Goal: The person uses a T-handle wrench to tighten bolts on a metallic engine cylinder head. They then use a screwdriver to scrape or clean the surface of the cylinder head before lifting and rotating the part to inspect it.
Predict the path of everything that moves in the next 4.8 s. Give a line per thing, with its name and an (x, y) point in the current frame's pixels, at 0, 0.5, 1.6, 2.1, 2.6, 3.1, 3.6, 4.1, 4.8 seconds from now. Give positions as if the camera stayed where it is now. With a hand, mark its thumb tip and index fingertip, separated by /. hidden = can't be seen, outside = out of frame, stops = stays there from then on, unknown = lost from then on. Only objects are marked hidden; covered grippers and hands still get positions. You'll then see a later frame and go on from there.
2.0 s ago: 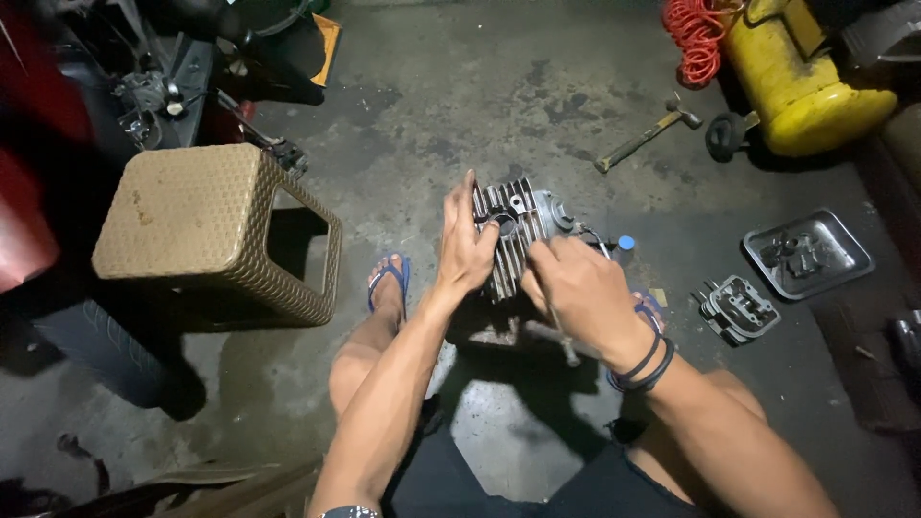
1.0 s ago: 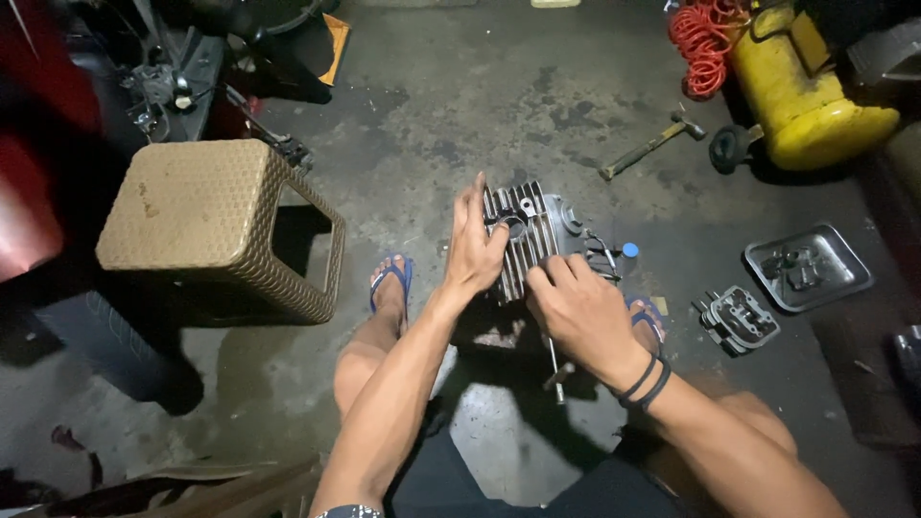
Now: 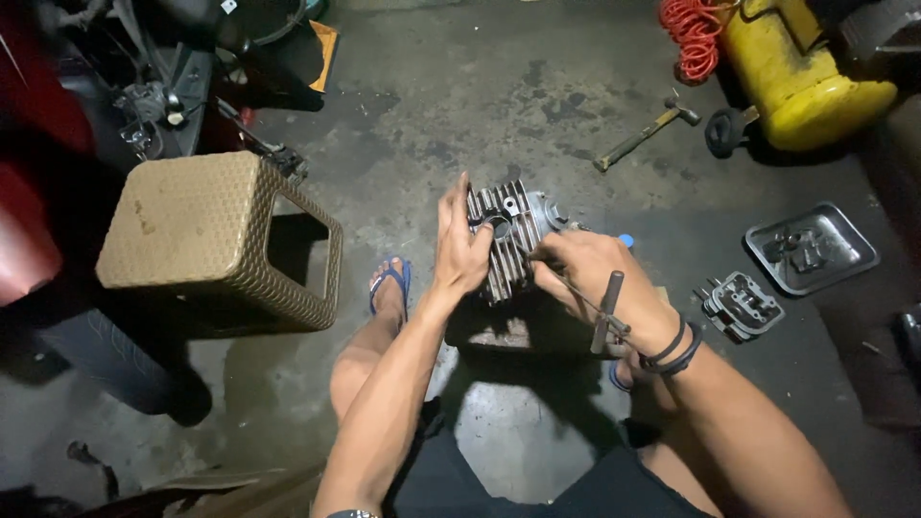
metal T-handle wrench: (597, 311) (588, 319) (582, 326) (585, 324) (585, 323) (563, 321) (555, 325) (569, 300) (551, 311)
right hand: (533, 265)/(543, 263) (532, 264)/(540, 262) (525, 270)/(533, 269) (528, 268)/(531, 266) (525, 268)/(531, 267) (521, 272)/(529, 273) (518, 274)/(528, 273) (519, 262)/(529, 260) (515, 267)/(526, 265)

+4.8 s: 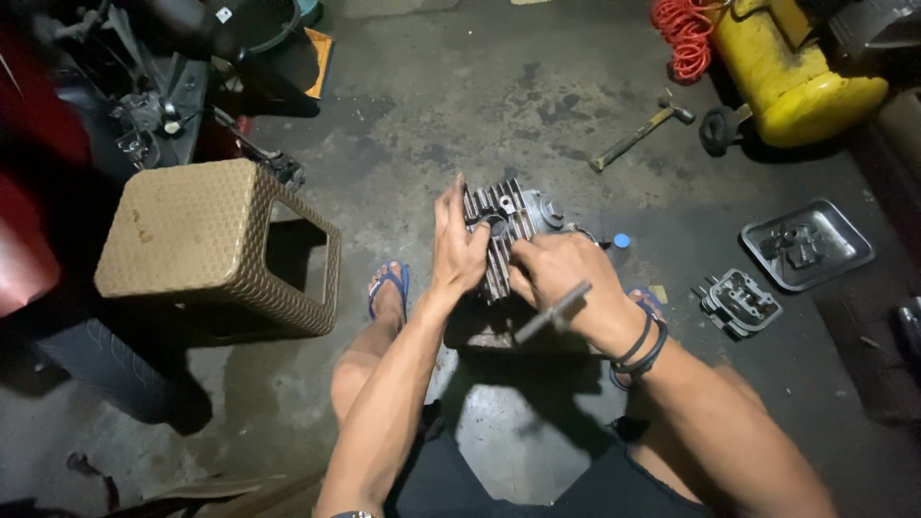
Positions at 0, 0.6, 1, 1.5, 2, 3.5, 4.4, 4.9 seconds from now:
metal T-handle wrench: (550, 311) (555, 309) (546, 318) (541, 314) (574, 313) (587, 232) (597, 197) (597, 191)
left hand: (486, 231)/(462, 178) (486, 229)/(462, 177) (487, 229)/(463, 179) (487, 229)/(463, 177) (487, 229)/(464, 178) (478, 227)/(462, 181) (460, 230)/(449, 191) (461, 231)/(448, 191)
right hand: (513, 267)/(524, 265) (513, 263)/(525, 263) (506, 266)/(521, 262) (508, 275)/(520, 269) (527, 274)/(528, 275) (572, 232)/(565, 228) (561, 218)/(549, 208) (556, 210)/(552, 207)

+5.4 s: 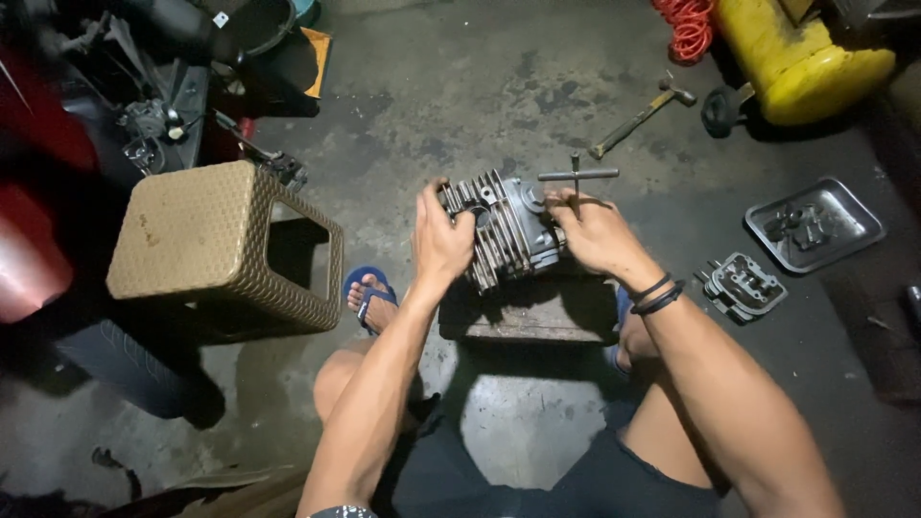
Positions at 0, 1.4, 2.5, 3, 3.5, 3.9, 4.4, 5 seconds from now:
metal T-handle wrench: (577, 178) (553, 334) (526, 329) (525, 328) (536, 331) (529, 320) stops
right hand: (555, 207)/(551, 202) (572, 367)/(564, 337) (527, 335)/(521, 300) (524, 333)/(515, 309) (539, 336)/(525, 312) (528, 328)/(519, 303) (521, 320)/(515, 300) (533, 326)/(519, 304)

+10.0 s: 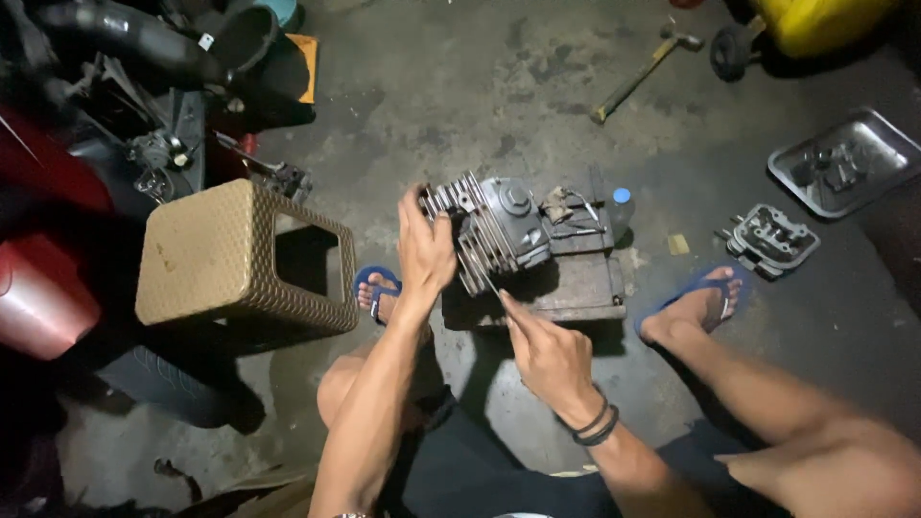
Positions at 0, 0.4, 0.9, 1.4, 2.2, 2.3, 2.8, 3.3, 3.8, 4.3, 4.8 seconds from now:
right hand: (516, 319)/(499, 297) (529, 338)/(521, 306) (525, 324)/(505, 299) (517, 322)/(496, 291) (514, 318)/(494, 291) (512, 318)/(498, 291) stops

